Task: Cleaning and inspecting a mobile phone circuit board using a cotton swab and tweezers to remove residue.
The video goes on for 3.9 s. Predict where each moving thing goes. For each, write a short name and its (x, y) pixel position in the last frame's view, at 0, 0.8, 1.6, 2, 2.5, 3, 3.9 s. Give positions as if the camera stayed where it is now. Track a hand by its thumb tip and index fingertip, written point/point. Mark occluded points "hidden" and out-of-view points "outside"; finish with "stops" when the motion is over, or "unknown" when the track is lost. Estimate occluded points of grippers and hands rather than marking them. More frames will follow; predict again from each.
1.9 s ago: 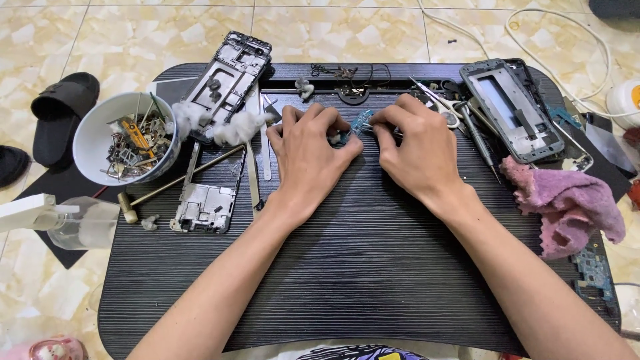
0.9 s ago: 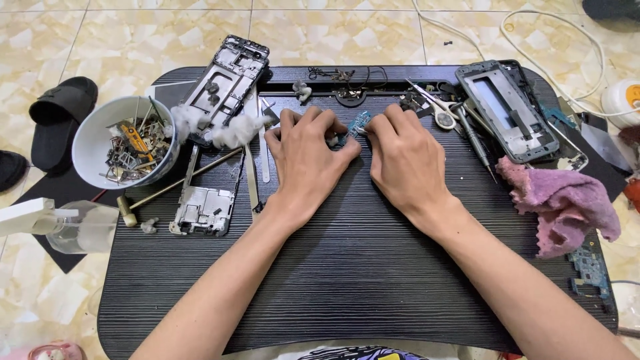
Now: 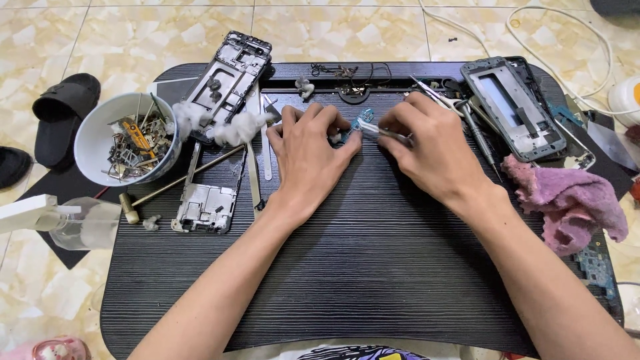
right hand: (380, 138)/(383, 127) (384, 126)/(381, 125) (385, 126)/(380, 124) (378, 135)/(377, 133) (381, 132)/(382, 133) (380, 130)/(382, 131) (375, 128)/(378, 129)

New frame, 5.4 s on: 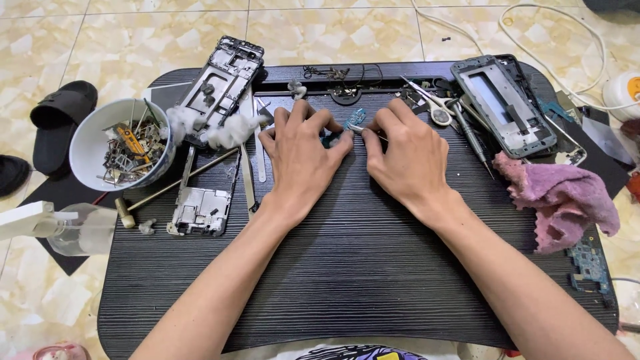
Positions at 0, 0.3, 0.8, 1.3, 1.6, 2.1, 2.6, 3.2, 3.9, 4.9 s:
left hand: (347, 135)/(337, 137) (347, 135)/(336, 137) (347, 135)/(336, 136) (347, 136)/(336, 136) (348, 135)/(336, 136) (348, 135)/(336, 136) (346, 136)/(337, 137) (347, 135)/(337, 136) (346, 136)/(337, 137) (342, 150)/(329, 134)

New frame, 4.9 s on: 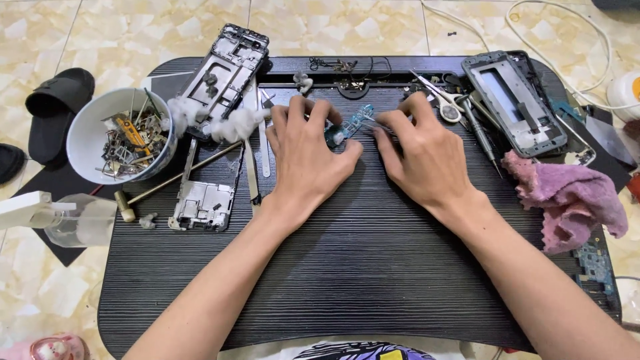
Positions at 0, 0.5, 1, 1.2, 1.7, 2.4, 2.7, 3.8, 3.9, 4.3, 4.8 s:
right hand: (378, 128)/(383, 121) (387, 116)/(383, 115) (380, 124)/(380, 125) (382, 123)/(382, 126) (382, 122)/(383, 128) (382, 119)/(383, 125) (381, 123)/(381, 128) (381, 123)/(380, 128) (381, 123)/(381, 127) (377, 118)/(376, 122) (376, 116)/(374, 119)

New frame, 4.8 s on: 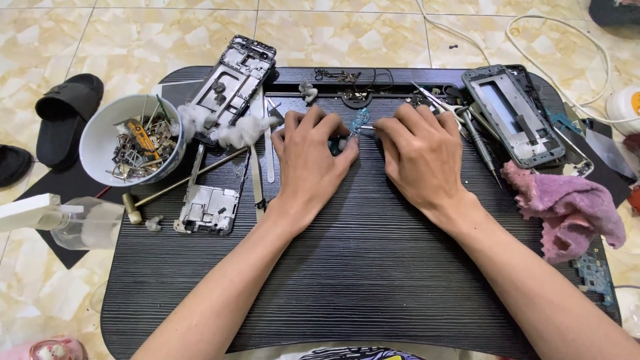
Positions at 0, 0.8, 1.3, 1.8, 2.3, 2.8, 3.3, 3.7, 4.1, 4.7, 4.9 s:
right hand: (379, 125)/(378, 128) (379, 137)/(374, 131) (378, 127)/(374, 132) (378, 128)/(376, 137) (379, 128)/(376, 136) (378, 133)/(376, 141) (380, 128)/(377, 137) stops

